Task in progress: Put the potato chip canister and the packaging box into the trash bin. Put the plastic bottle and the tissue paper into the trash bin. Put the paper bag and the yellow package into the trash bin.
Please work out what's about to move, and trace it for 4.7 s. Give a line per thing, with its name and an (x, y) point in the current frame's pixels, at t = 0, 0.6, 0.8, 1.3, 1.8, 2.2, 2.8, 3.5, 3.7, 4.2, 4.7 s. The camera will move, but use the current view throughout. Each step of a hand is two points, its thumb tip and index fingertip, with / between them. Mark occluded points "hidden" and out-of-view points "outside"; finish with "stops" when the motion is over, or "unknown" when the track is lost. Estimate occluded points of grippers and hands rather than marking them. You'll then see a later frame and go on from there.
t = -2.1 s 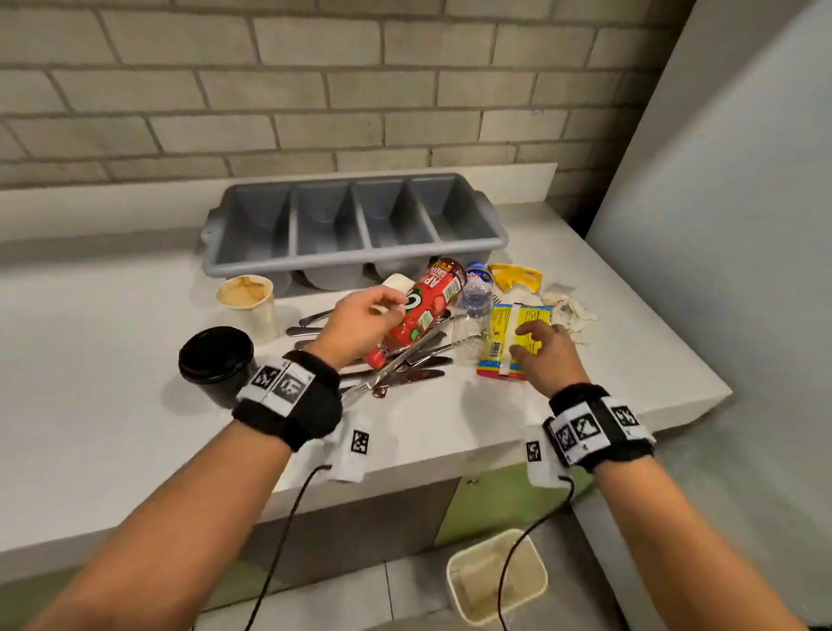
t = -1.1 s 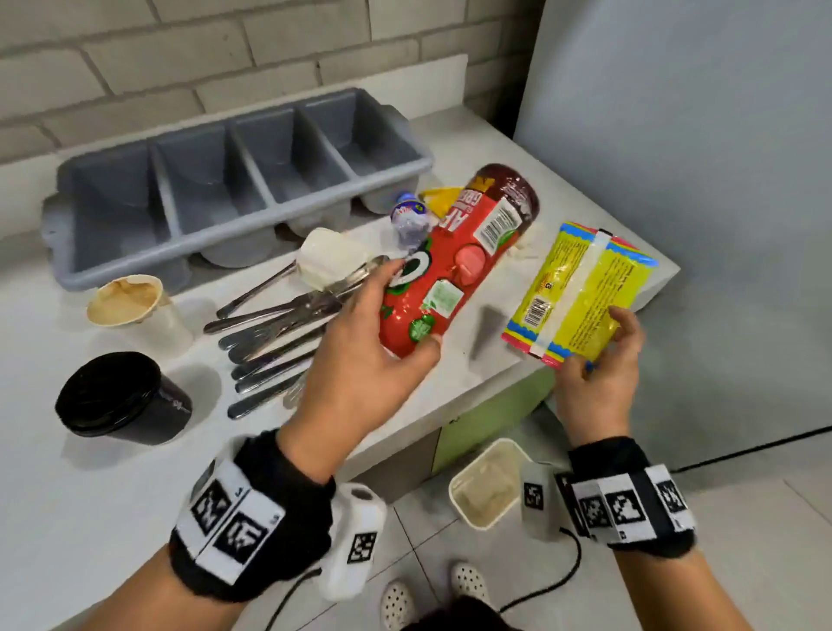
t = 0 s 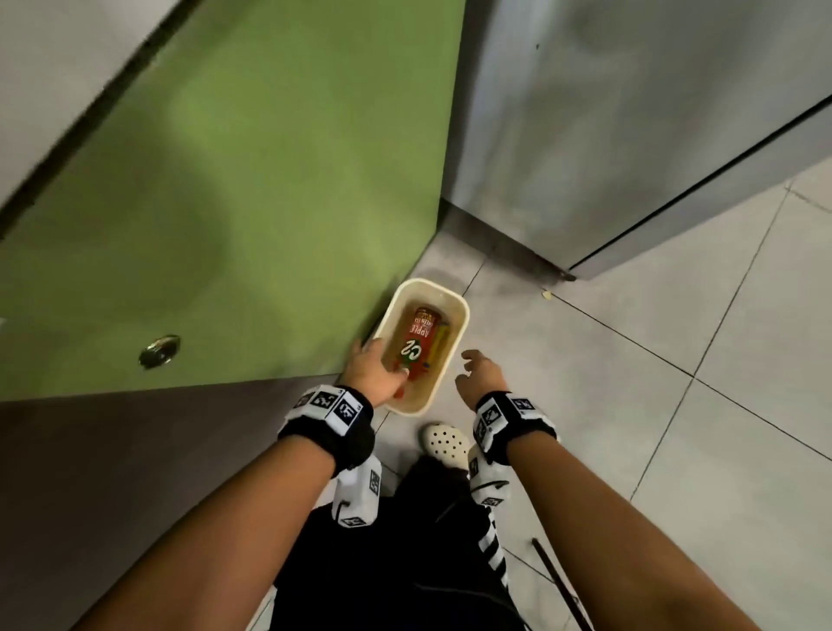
clear plastic water bottle: hidden hidden hidden hidden hidden hidden (395, 334) (415, 332) stops
flattened white paper cup: hidden hidden hidden hidden hidden hidden (468, 344) (401, 366) stops
right hand: (463, 373)/(465, 353) (413, 292)/(337, 249) unknown

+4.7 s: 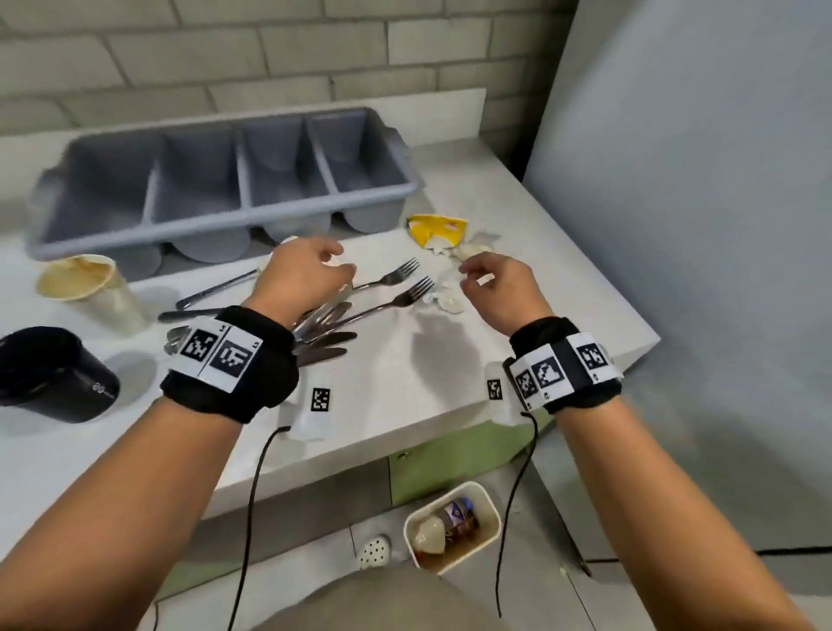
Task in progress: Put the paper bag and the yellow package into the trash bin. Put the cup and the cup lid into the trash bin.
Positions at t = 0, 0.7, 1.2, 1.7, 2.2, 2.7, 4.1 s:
flattened white paper cup: (308, 268) (321, 269) (321, 276) (320, 223) (474, 349) (472, 491) (463, 515)
small yellow wrapper: (437, 230) (419, 228) (437, 209) (485, 178) (592, 332) (534, 517) (458, 541)
left hand: (355, 262)/(344, 246) (309, 273)/(288, 237) (299, 261)/(291, 222) (292, 204)/(301, 195) (475, 345)/(467, 326) (480, 479)/(482, 462) (501, 502)/(503, 493)
right hand: (466, 279)/(459, 270) (424, 240)/(422, 216) (437, 209)/(446, 211) (475, 194)/(487, 190) (598, 365)/(595, 350) (540, 525)/(541, 522) (526, 511)/(525, 494)

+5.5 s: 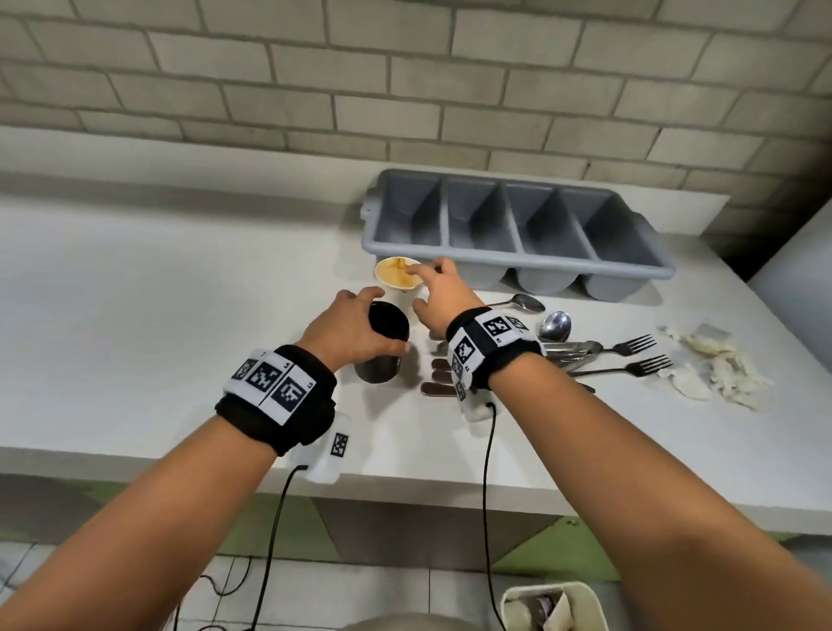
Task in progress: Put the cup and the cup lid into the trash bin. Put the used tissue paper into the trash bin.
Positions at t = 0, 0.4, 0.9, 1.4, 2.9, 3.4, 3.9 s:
black cup with lid: (381, 342) (377, 343) (574, 378) (733, 581) (554, 627) outside outside
stained white paper cup: (399, 280) (409, 279) (664, 364) (814, 630) outside stops
left hand: (409, 348)/(381, 291) (395, 343)/(383, 298) (618, 386)/(603, 325) (795, 623)/(764, 531) outside/(551, 621) (579, 620)/(582, 621) unknown
right hand: (421, 304)/(407, 274) (420, 288)/(419, 282) (692, 386)/(693, 378) outside outside outside/(696, 613) (776, 401)/(781, 368)

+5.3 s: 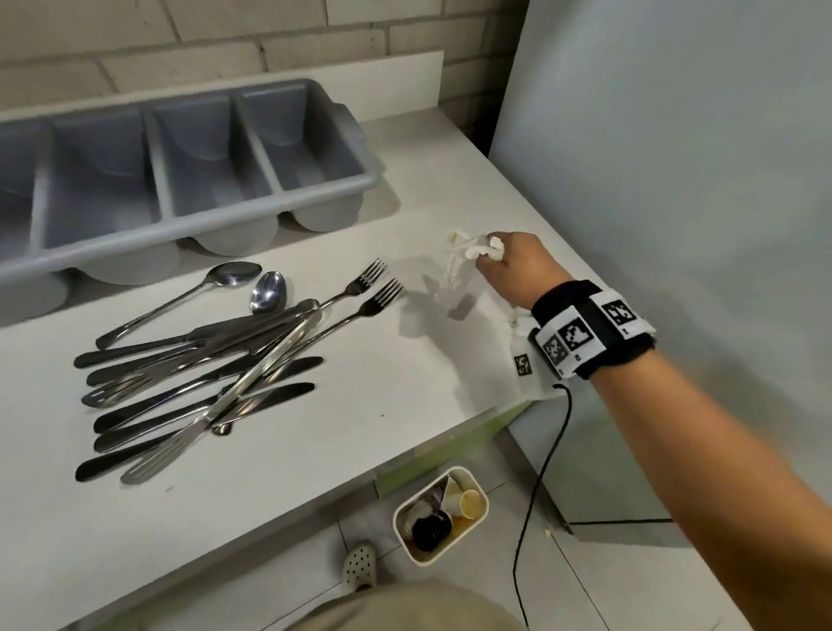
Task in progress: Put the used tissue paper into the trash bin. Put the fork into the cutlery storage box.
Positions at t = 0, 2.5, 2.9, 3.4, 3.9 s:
pair of metal forks: (351, 302) (351, 302) (351, 302) (351, 302) (362, 276)

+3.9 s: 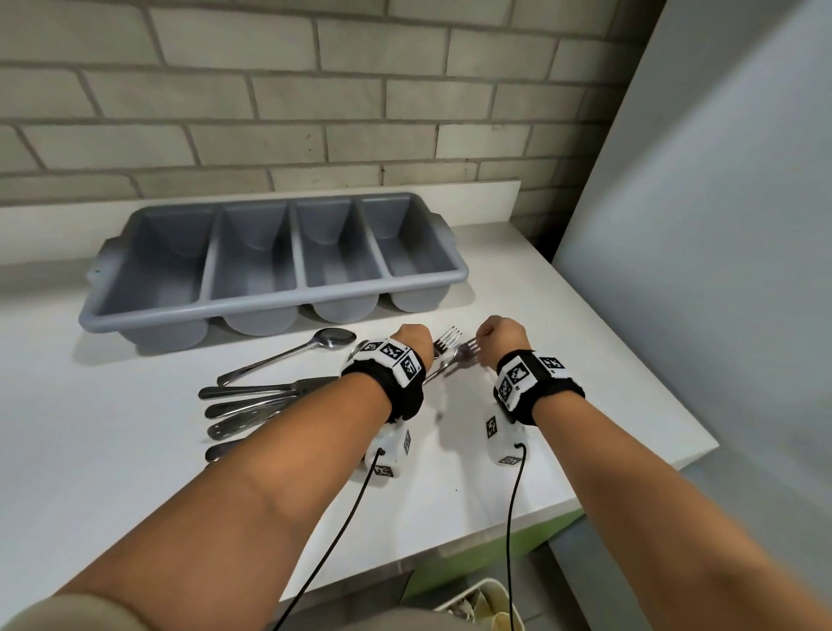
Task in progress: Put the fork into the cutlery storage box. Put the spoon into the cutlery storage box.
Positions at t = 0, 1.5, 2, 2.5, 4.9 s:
pair of metal forks: (445, 354) hidden hidden (191, 277) (191, 277)

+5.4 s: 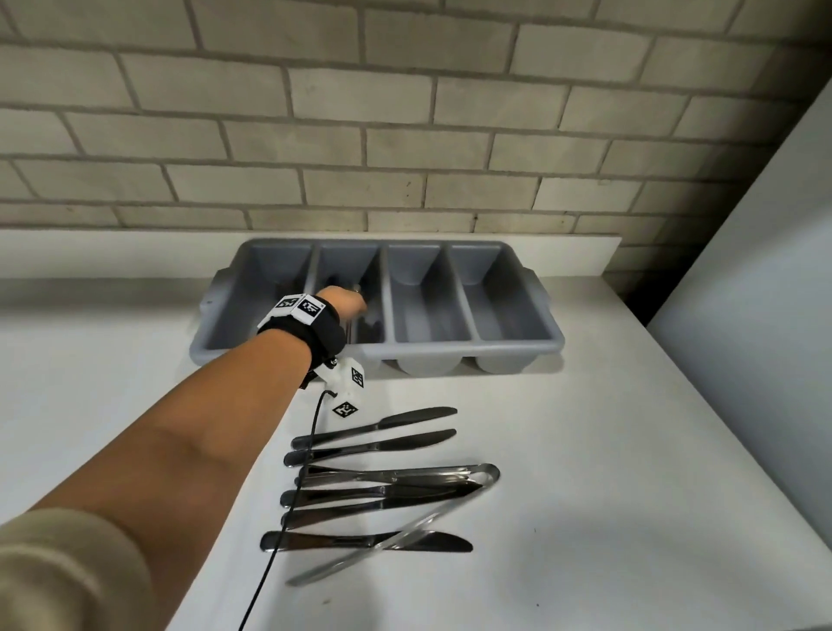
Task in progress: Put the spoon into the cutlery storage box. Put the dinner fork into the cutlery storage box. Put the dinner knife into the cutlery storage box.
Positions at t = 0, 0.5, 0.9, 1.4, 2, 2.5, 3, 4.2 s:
pair of dinner knives: (377, 436) (377, 436) (377, 436) (385, 439) (389, 404) (406, 367) hidden (417, 319)

